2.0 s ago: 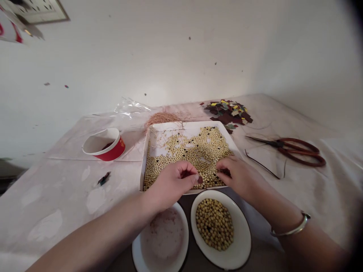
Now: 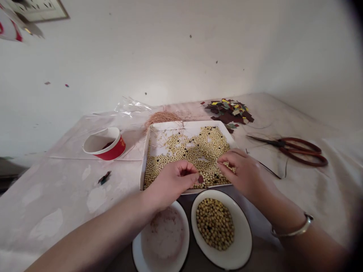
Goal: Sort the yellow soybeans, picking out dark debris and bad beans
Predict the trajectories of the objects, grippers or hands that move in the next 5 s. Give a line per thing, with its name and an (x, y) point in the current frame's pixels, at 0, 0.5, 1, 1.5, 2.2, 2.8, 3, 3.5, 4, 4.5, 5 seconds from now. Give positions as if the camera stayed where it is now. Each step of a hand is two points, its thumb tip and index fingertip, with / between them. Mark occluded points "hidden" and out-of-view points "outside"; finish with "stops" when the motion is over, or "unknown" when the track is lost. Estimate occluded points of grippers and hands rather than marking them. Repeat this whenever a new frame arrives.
right hand: (221, 165)/(219, 165) (220, 170)/(219, 173) (216, 165)/(222, 178) (205, 183)/(209, 185) (206, 180)/(208, 187) (222, 165)/(222, 162) (222, 170)/(220, 165) (215, 173)/(214, 176) (207, 182)/(207, 182) (206, 182)/(206, 186) (224, 165)/(221, 163)

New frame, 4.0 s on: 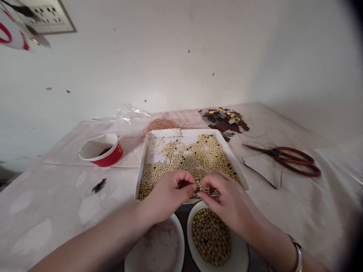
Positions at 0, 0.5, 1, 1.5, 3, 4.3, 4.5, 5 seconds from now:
small dark red scrap: (197, 190) (198, 191) (197, 190) (185, 171) (195, 193) (195, 192) (192, 189) (192, 189)
left hand: (196, 187)/(196, 190) (196, 190)/(197, 192) (196, 188)/(195, 191) (185, 169)/(183, 171) (193, 196)/(194, 194) (193, 193)/(192, 195) (192, 187)/(189, 190) (193, 185)/(191, 188)
right hand: (204, 192)/(203, 191) (203, 192)/(203, 196) (221, 174)/(218, 172) (221, 180)/(219, 183) (198, 196)/(202, 199) (199, 195)/(198, 199) (201, 191)/(197, 195) (216, 175)/(213, 173)

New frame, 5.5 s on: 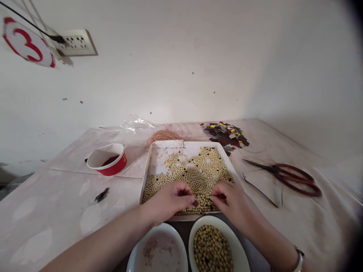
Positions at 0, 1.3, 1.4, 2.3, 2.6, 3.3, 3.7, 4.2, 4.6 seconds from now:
left hand: (196, 199)/(194, 202) (198, 200)/(195, 204) (198, 201)/(195, 204) (200, 205)/(196, 207) stops
right hand: (216, 197)/(214, 200) (214, 195)/(212, 195) (215, 199)/(211, 197) (201, 208)/(202, 216) (203, 204)/(204, 212) (218, 196)/(214, 194) (218, 200)/(217, 204) (215, 202)/(215, 206) (206, 204)/(205, 210)

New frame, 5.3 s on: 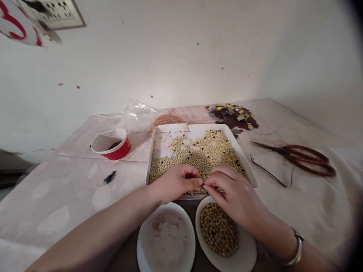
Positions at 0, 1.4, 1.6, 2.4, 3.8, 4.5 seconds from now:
right hand: (208, 185)/(208, 190) (220, 183)/(218, 183) (221, 184)/(217, 185) (220, 183)/(213, 180) (208, 184)/(208, 189) (219, 179)/(217, 179)

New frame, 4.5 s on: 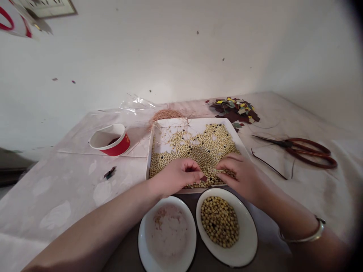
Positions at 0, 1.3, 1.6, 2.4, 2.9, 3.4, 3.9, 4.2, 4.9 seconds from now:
right hand: (220, 172)/(217, 172) (220, 181)/(217, 187) (220, 180)/(212, 186) (226, 181)/(218, 185) (222, 179)/(213, 181) (221, 169)/(213, 170) (227, 163)/(223, 156) (231, 168)/(228, 166) (225, 173)/(223, 174)

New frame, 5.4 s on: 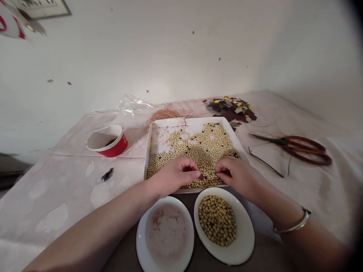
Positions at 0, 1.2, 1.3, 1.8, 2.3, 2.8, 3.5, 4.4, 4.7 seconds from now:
left hand: (202, 174)/(200, 178) (205, 178)/(202, 181) (205, 178)/(202, 180) (205, 176)/(202, 181) (204, 175)/(201, 180) (204, 174)/(201, 178) (194, 185)/(195, 183) (197, 177)/(197, 177) (198, 176)/(201, 175)
right hand: (221, 173)/(218, 174) (205, 181)/(202, 178) (204, 180)/(202, 176) (204, 181)/(208, 186) (204, 180)/(212, 188) (210, 191)/(212, 196) (215, 182)/(214, 184) (220, 170)/(219, 174) (216, 171)/(213, 173)

